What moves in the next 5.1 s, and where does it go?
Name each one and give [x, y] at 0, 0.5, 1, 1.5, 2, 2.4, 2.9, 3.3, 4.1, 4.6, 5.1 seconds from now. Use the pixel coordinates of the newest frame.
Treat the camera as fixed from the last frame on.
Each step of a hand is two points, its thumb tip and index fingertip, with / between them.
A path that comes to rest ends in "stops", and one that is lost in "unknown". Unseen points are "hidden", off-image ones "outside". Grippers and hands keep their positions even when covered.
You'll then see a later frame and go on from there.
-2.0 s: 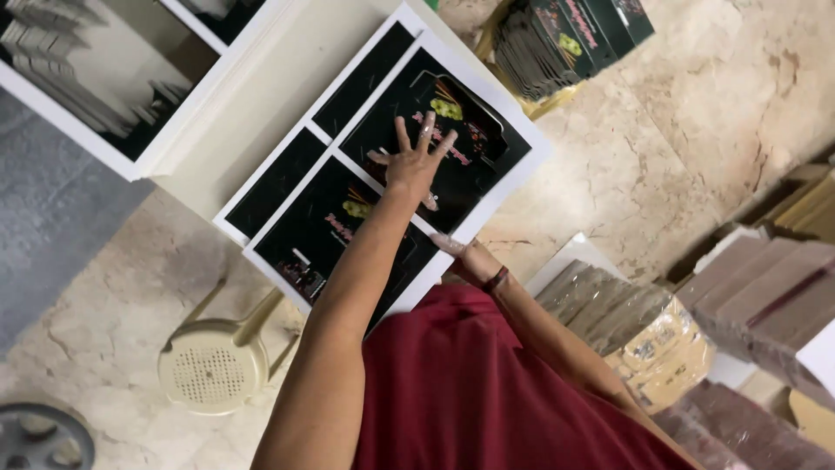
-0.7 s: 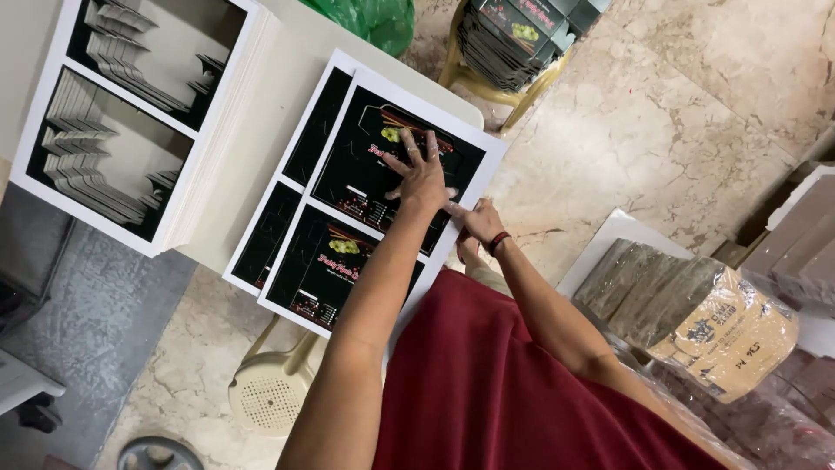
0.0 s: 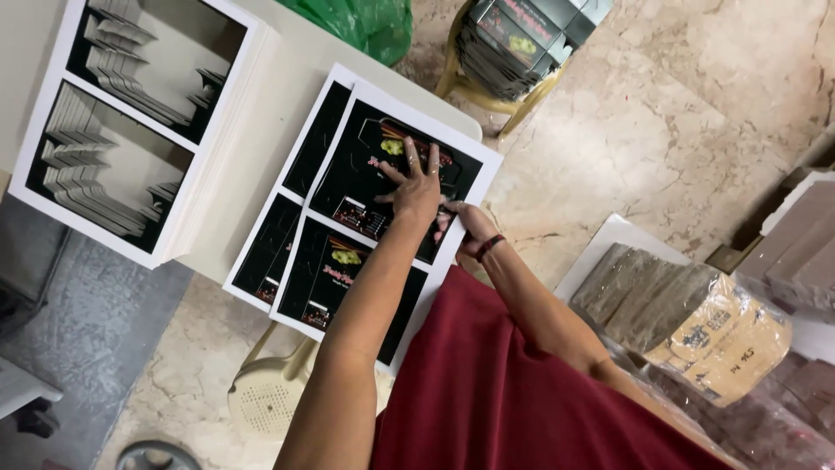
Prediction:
left hand: [440, 196]/[432, 147] [440, 195]/[433, 148] [434, 196]/[433, 150] [321, 224]/[293, 202] [290, 263]/[271, 241] [331, 314]/[308, 279] [378, 328]/[382, 279] [384, 331]/[373, 276] [392, 286]/[367, 245] [378, 272]/[372, 241] [401, 295]/[368, 247]
right hand: [441, 204]/[438, 212] [435, 201]/[439, 211] [434, 201]/[436, 210] [452, 258]/[454, 255] [401, 317]/[409, 313] [389, 337]/[392, 338] [370, 347]/[394, 350] [399, 323]/[407, 322] [400, 292]/[415, 306] [415, 294]/[428, 306] [406, 297]/[415, 303]

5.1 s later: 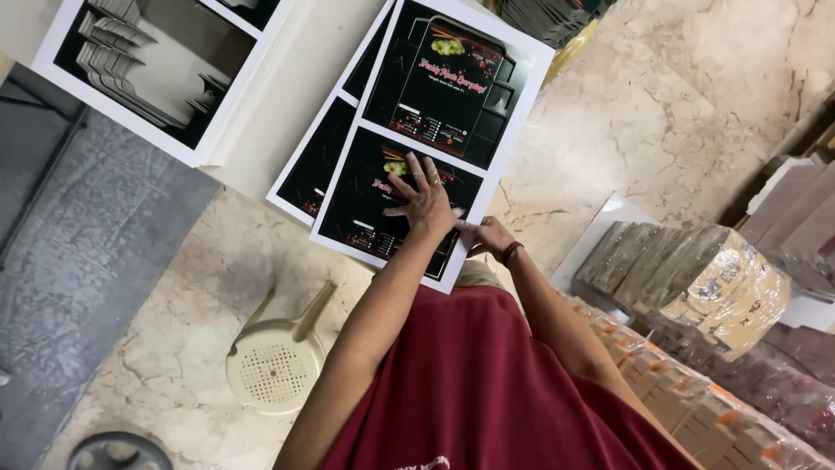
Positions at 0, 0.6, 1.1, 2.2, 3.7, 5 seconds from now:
white-bordered printed die-cut sheet: [423, 148] [425, 146] [424, 143] [422, 137] [414, 154] [402, 149]
left hand: [456, 212]/[425, 159] [446, 190]/[416, 147] [443, 192]/[408, 148] [428, 188]/[415, 158] [426, 230]/[443, 233] [496, 90]/[432, 73]
right hand: [454, 223]/[459, 233] [452, 211]/[463, 228] [447, 213]/[463, 225] [442, 209]/[451, 220] [393, 106]/[374, 64] [510, 102]/[544, 102]

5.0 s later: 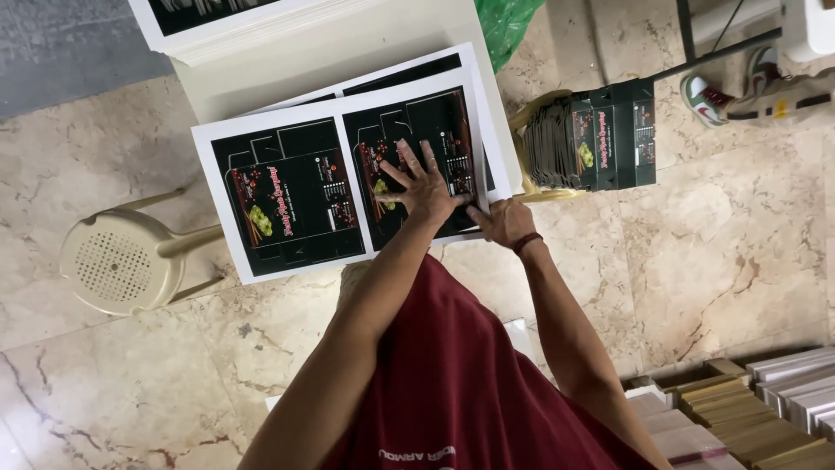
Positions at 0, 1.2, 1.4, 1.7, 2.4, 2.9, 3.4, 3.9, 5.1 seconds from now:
dark green printed box blank: [415, 163] [428, 159] [427, 159] [430, 162] [430, 161] [433, 159] [432, 163] [432, 165] [545, 204]
left hand: [461, 197]/[422, 145] [433, 225]/[460, 176] [430, 217]/[461, 175] [412, 214]/[462, 201] [422, 215]/[454, 195] [418, 221]/[454, 194] [432, 209]/[447, 185] [487, 236]/[482, 215] [494, 240]/[489, 208]
right hand: [464, 214]/[490, 234] [437, 225]/[430, 246] [429, 223]/[427, 244] [433, 220]/[430, 244] [423, 230]/[429, 236] [425, 216]/[425, 220] [502, 205]/[500, 217] [533, 207]/[522, 207] [595, 238]/[593, 224]

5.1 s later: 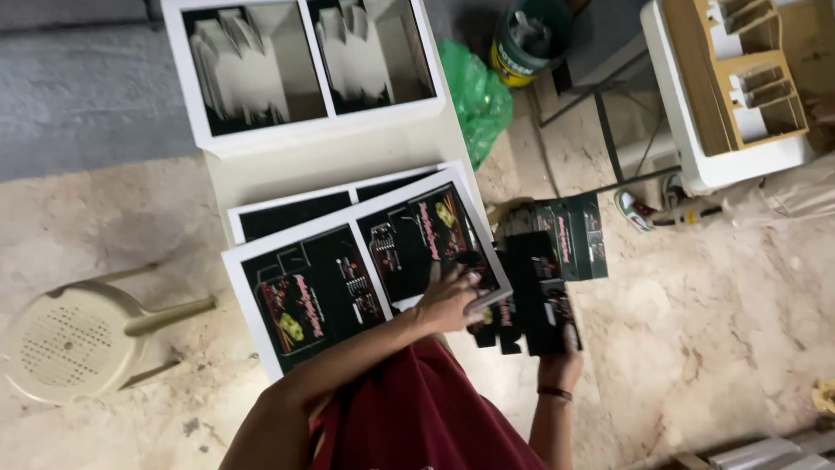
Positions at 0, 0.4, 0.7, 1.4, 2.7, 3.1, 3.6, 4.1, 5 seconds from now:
dark green printed box blank: [524, 295] [627, 280] [597, 238] [565, 240] stops
dark green printed box blank: hidden hidden hidden hidden [296, 270] [305, 277] [310, 282] [310, 280] [311, 298]
left hand: [486, 326]/[479, 297] [463, 312]/[458, 284] [410, 343]/[402, 312] [256, 410]/[231, 396] [347, 313]/[310, 264] [313, 335]/[341, 292] [320, 346]/[361, 299] [313, 330]/[355, 300] [274, 340]/[253, 303]
right hand: [569, 326]/[566, 314] [686, 311]/[671, 295] [642, 267]/[631, 258] [595, 279]/[604, 290] [376, 323]/[377, 312] [346, 326]/[344, 336] [327, 348]/[330, 364] [320, 346]/[322, 358] [385, 386]/[377, 375]

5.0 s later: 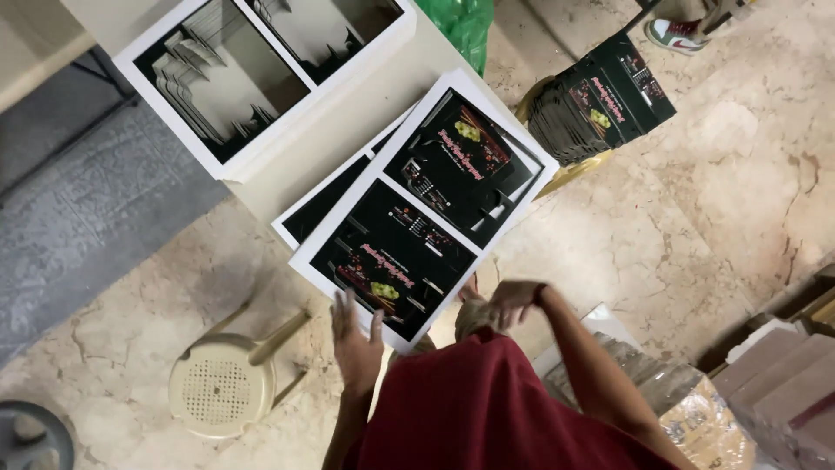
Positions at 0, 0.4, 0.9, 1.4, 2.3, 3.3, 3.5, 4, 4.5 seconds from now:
white-bordered printed die-cut sheet: [428, 211] [426, 213] [428, 219] [437, 217] [283, 44] [272, 34] stops
dark green printed box blank: [394, 264] [388, 262] [387, 264] [399, 253] [399, 253] [399, 253] [399, 253] [404, 246] [476, 213]
left hand: [383, 309]/[349, 287] [390, 306]/[345, 324] [383, 304]/[341, 320] [369, 303]/[342, 307] [207, 126]/[192, 141] [257, 159]/[222, 100] [267, 174]/[204, 148] [397, 265]/[353, 276] [457, 233]/[426, 216]
right hand: [499, 312]/[486, 306] [514, 147]/[535, 139] [526, 169]/[531, 154] [536, 144]/[548, 131] outside [399, 55]/[381, 29] [403, 91]/[392, 59] [445, 243]/[442, 213] [532, 196]/[530, 183]

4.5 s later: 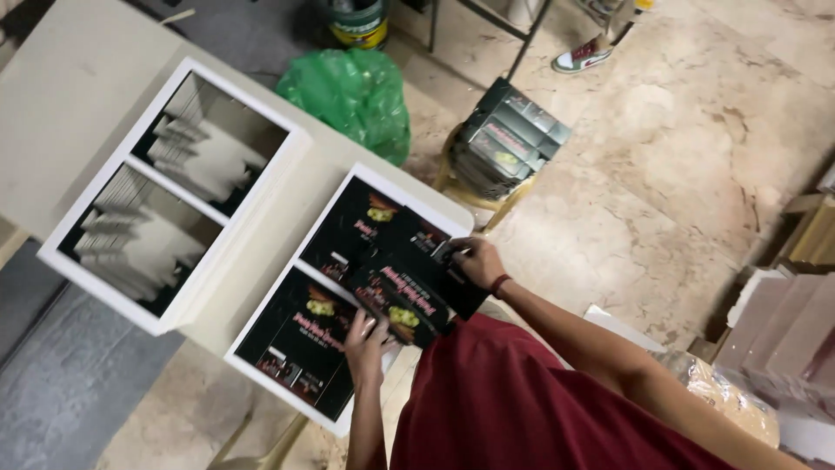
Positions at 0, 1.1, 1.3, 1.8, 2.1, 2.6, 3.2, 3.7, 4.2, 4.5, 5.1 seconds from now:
dark green printed box blank: [417, 279] [503, 144] [496, 148] [498, 137] [499, 144] [507, 132] stops
left hand: [388, 319]/[360, 308] [492, 218]/[467, 204] [503, 181]/[467, 185] [492, 131]/[461, 151] [514, 159]/[486, 177] [523, 168]/[502, 168] [324, 400]/[301, 409] [320, 406]/[309, 405] [339, 395]/[319, 389] [341, 394]/[320, 390] [317, 422]/[300, 412]
right hand: [456, 256]/[452, 243] [548, 133]/[560, 115] [538, 133]/[547, 119] [539, 137]/[547, 128] [507, 114]/[518, 100] [505, 90]/[516, 77] [443, 223]/[451, 219] [440, 213]/[452, 208] [436, 217]/[451, 210] [444, 221]/[449, 211] [418, 250]/[436, 231]

